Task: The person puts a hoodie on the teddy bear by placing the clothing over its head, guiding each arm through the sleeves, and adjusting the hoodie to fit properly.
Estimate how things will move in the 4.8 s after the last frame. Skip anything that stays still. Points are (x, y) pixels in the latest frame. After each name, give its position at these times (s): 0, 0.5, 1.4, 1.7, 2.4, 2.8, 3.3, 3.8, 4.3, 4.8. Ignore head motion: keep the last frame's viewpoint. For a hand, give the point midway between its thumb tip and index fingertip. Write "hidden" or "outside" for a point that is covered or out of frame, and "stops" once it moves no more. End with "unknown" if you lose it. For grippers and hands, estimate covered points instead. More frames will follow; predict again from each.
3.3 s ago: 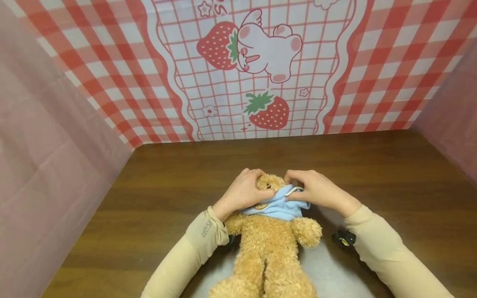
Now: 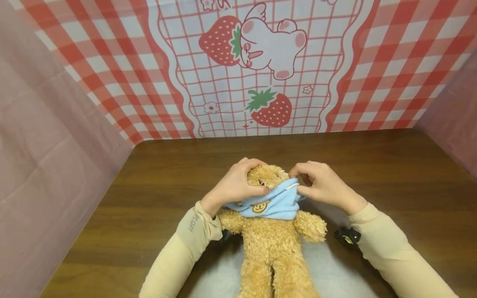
tan plush teddy bear: (271, 234) (267, 234) (264, 242) (265, 238) (289, 238) (290, 235) (290, 232) (285, 223) (283, 228) (281, 231)
light blue toy hoodie: (274, 204) (271, 205) (274, 215) (274, 209) (284, 205) (282, 204) (278, 203) (271, 194) (272, 200) (271, 201)
left hand: (273, 180) (271, 179) (278, 188) (275, 182) (279, 182) (279, 183) (276, 179) (267, 171) (273, 177) (270, 181)
right hand: (296, 185) (292, 188) (291, 190) (300, 186) (300, 174) (298, 177) (301, 188) (302, 190) (289, 184) (290, 184)

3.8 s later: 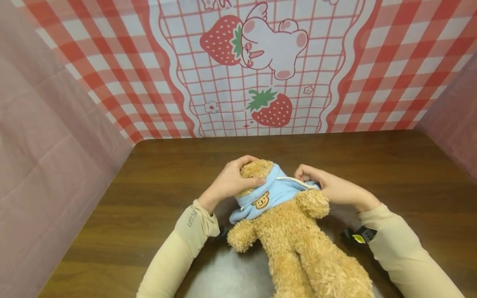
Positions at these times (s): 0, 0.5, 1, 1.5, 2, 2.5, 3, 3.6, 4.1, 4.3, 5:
tan plush teddy bear: (285, 223) (283, 229) (281, 231) (278, 229) (272, 222) (276, 232) (277, 238) (272, 237) (270, 235) (270, 232) (272, 228)
light blue toy hoodie: (271, 195) (272, 201) (271, 202) (269, 199) (260, 195) (270, 204) (274, 211) (276, 208) (274, 206) (272, 204) (268, 203)
left hand: (267, 171) (273, 177) (270, 181) (268, 176) (260, 170) (268, 176) (275, 183) (274, 185) (274, 179) (272, 176) (273, 173)
right hand: (302, 190) (289, 185) (291, 185) (294, 185) (296, 193) (298, 184) (292, 184) (291, 184) (293, 188) (294, 194) (290, 195)

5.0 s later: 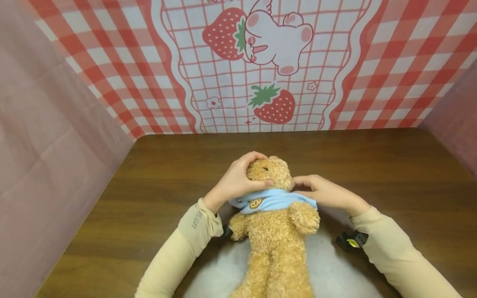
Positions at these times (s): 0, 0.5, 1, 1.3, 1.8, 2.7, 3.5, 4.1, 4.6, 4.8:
tan plush teddy bear: (274, 226) (284, 230) (289, 231) (290, 218) (293, 203) (286, 204) (274, 187) (274, 186) (274, 188) (277, 189)
light blue toy hoodie: (270, 200) (278, 206) (282, 206) (288, 191) (293, 173) (288, 178) (272, 162) (273, 162) (275, 164) (276, 164)
left hand: (275, 171) (279, 165) (281, 173) (271, 165) (276, 171) (272, 174) (259, 161) (261, 168) (266, 169) (268, 171)
right hand: (293, 192) (292, 177) (292, 178) (303, 164) (314, 156) (308, 158) (299, 170) (297, 172) (299, 179) (302, 179)

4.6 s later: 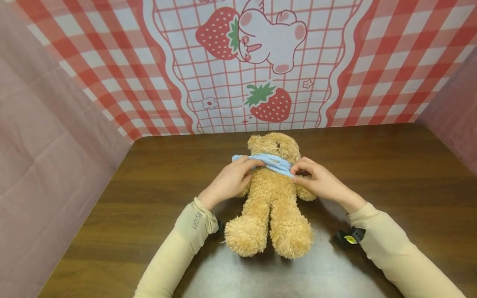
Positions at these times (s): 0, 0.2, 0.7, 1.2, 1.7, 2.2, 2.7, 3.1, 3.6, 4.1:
left hand: (263, 168) (265, 170) (266, 168) (270, 171) (267, 169) (268, 170) (267, 172) (263, 174) (263, 173) (265, 178)

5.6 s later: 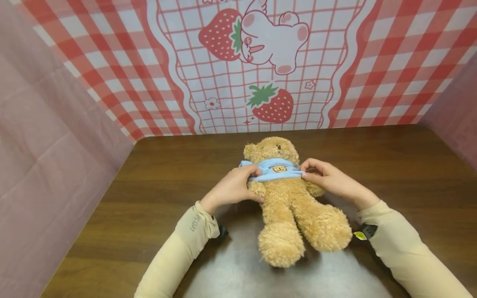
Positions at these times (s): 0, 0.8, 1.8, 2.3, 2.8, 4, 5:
tan plush teddy bear: (285, 194) (274, 186) (273, 187) (274, 189) (277, 187) (285, 180) (281, 184)
left hand: (266, 188) (253, 179) (253, 180) (254, 181) (256, 181) (262, 181) (260, 178)
right hand: (305, 174) (308, 177) (305, 177) (308, 185) (306, 183) (314, 173) (308, 184)

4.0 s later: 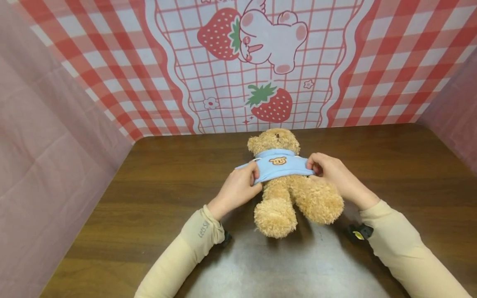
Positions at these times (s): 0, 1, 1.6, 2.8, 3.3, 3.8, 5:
tan plush teddy bear: (284, 180) (280, 183) (281, 183) (280, 167) (284, 159) (285, 163) (285, 158)
light blue toy hoodie: (279, 165) (279, 167) (278, 170) (276, 155) (256, 146) (268, 150) (280, 146)
left hand: (261, 180) (259, 178) (257, 186) (255, 169) (255, 163) (255, 166) (272, 170)
right hand: (313, 173) (307, 183) (314, 184) unknown

